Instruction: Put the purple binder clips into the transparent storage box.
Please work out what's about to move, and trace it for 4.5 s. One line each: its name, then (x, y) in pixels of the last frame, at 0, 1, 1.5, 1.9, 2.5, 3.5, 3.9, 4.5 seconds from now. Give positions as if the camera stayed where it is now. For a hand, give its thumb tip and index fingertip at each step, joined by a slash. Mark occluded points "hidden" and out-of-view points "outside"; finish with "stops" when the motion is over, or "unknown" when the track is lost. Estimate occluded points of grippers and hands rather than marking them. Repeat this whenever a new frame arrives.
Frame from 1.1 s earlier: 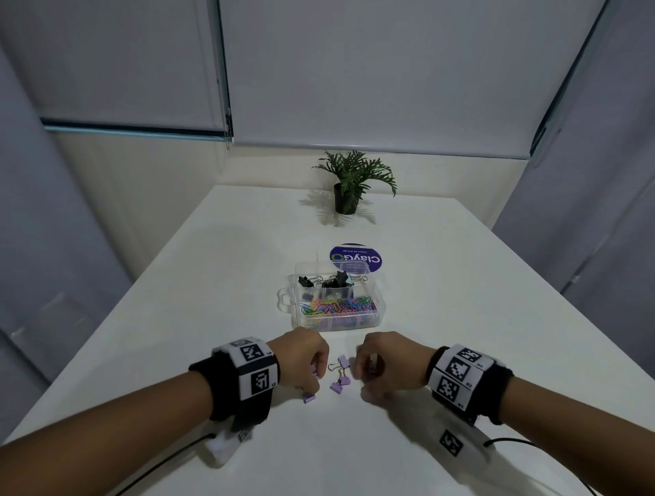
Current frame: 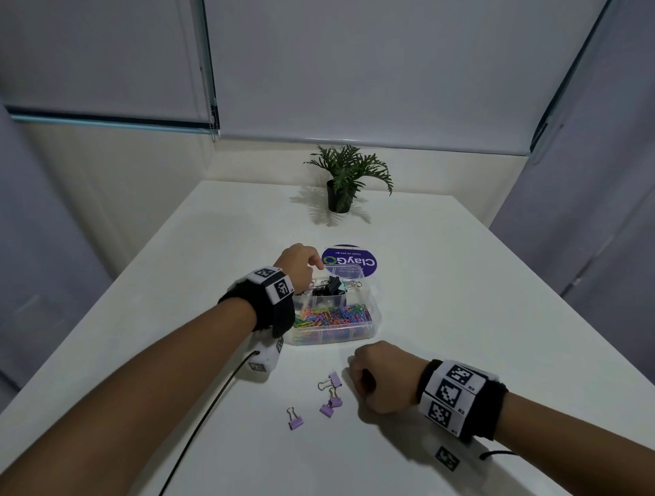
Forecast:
purple binder clip: (326, 410) (326, 410) (326, 410) (330, 408) (323, 398) (318, 389) hidden hidden
left hand: (303, 264)/(317, 268) (308, 404)/(311, 394) (319, 392)/(316, 389) (333, 404)/(317, 395) (328, 397)/(328, 388) (324, 399)/(322, 399) (321, 399)/(319, 393) (311, 270)/(318, 269)
right hand: (368, 391)/(363, 391) (340, 292)/(326, 290) (334, 399)/(326, 370) (344, 401)/(342, 385) (353, 276)/(356, 273) (368, 347)/(354, 318) (380, 386)/(366, 369) (380, 387)/(376, 385)

